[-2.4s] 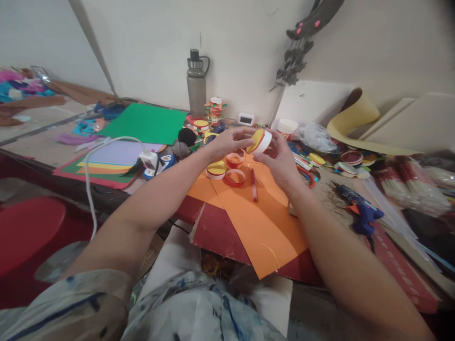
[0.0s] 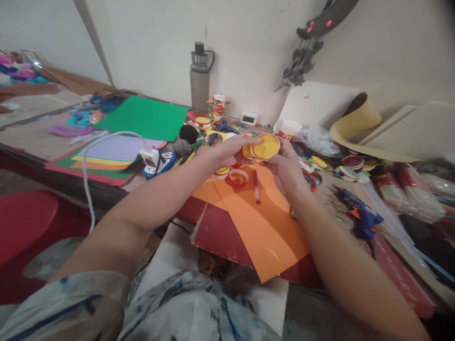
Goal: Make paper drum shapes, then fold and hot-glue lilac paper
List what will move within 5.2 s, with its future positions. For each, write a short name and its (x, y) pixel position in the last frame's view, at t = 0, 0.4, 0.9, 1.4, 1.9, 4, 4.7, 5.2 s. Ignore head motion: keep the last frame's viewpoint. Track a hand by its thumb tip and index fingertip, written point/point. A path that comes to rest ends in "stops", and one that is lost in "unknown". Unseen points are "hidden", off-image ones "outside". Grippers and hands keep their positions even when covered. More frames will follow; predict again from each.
white paper drum ring: (266, 149) (263, 144) (266, 145) (266, 147) (266, 145) (219, 153) hidden hidden
yellow paper circle: (267, 146) (264, 142) (271, 145) (273, 148) (273, 147) (267, 147) (287, 136) (289, 134)
left hand: (269, 139)/(263, 142) (265, 134)/(262, 138) (277, 146)/(271, 142) (281, 153)/(275, 142) (281, 151)/(277, 141) (229, 151)/(228, 138) (230, 158)/(232, 147) (256, 146)/(258, 142)
right hand: (263, 158)/(269, 138) (271, 157)/(273, 133) (264, 151)/(270, 140) (260, 155)/(265, 144) (261, 151)/(269, 144) (266, 147)/(279, 150) (288, 137)/(300, 142) (290, 136)/(302, 139)

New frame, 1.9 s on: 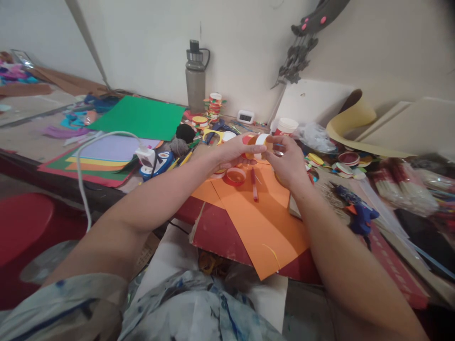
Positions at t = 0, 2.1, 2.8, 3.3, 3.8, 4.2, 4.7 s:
white paper drum ring: (262, 143) (216, 152) hidden hidden hidden (216, 149) (216, 149)
yellow paper circle: (270, 145) (264, 145) (284, 134) (286, 132) (285, 134) (284, 133) (279, 134)
orange paper scrap with round cutouts: hidden (259, 152) (259, 152) (259, 152) (261, 151) (267, 125) (288, 120)
left hand: (277, 149)/(273, 139) (227, 150)/(225, 137) (227, 157)/(229, 146) (253, 145)/(255, 141) (258, 136)/(258, 126) (265, 95)/(252, 95) (280, 110)/(266, 117)
right hand: (258, 150)/(265, 142) (263, 145)/(276, 148) (284, 135)/(296, 140) (286, 134)/(298, 137) (287, 135)/(297, 136) (286, 131)/(294, 138) (283, 132)/(290, 140)

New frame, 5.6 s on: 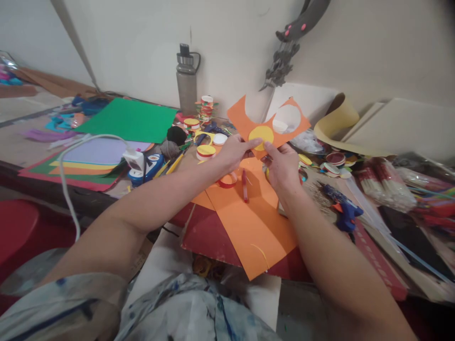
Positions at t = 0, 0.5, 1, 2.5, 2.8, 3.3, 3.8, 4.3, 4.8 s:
yellow paper circle: (261, 137) (260, 138) (235, 111) (233, 103) (256, 96) (258, 107) (259, 106) (263, 111) (264, 108)
orange paper scrap with round cutouts: (264, 128) (266, 127) (235, 100) (232, 90) (257, 81) (257, 93) (255, 92) (261, 93) (264, 90)
scissors with yellow and red handles: (274, 173) (274, 173) (274, 173) (279, 138) (273, 142) (275, 143) (274, 143) (276, 140) (277, 139)
left hand: (271, 135)/(259, 139) (270, 135)/(260, 137) (238, 110)/(234, 104) (237, 102)/(231, 96) (262, 88)/(254, 89) (266, 100)/(255, 106) (268, 99)/(258, 105) (270, 104)/(261, 107) (269, 105)/(264, 99)
right hand: (263, 143)/(270, 147) (262, 142)/(269, 145) (285, 135)/(284, 140) (263, 143)/(270, 136) (261, 134)/(263, 142) (264, 133)/(264, 147) (261, 133)/(267, 149) (266, 133)/(267, 146) (266, 131)/(269, 148)

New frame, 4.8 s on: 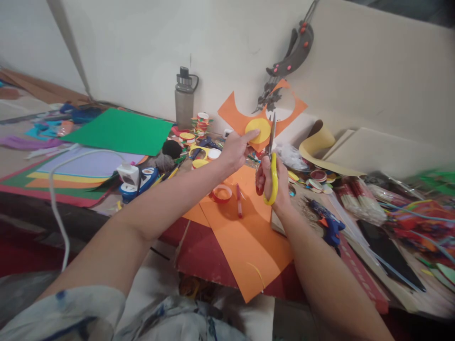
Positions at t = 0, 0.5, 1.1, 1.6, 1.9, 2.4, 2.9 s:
left hand: (262, 128)/(258, 122) (267, 130)/(260, 126) (267, 131)/(261, 126) (270, 134)/(264, 129) (267, 135)/(265, 125) (261, 139)/(263, 130) (252, 137)/(256, 124)

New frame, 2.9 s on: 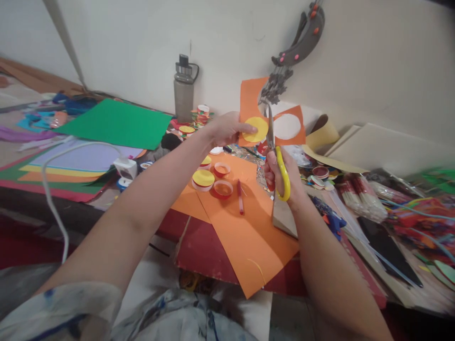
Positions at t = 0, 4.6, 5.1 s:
yellow paper circle: (255, 129) (254, 120) (227, 96)
orange paper scrap with round cutouts: (264, 116) (271, 110) (240, 80)
scissors with yellow and red handles: (274, 152) (317, 153) (302, 154)
left hand: (254, 131)/(259, 117) (263, 120)/(252, 119) (231, 95)/(223, 96)
right hand: (262, 150)/(269, 160) (295, 141)/(301, 150) unknown

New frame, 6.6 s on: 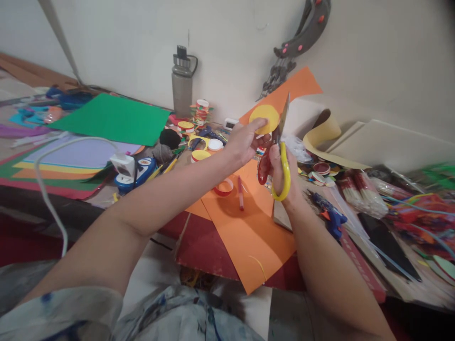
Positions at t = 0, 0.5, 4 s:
yellow paper circle: (264, 119) (264, 120) (246, 125)
orange paper scrap with round cutouts: (284, 97) (283, 98) (272, 131)
left hand: (274, 109)/(262, 117) (273, 111)/(263, 116) (247, 130)/(248, 124)
right hand: (270, 140)/(267, 157) (270, 140)/(268, 158) (256, 151)/(263, 164)

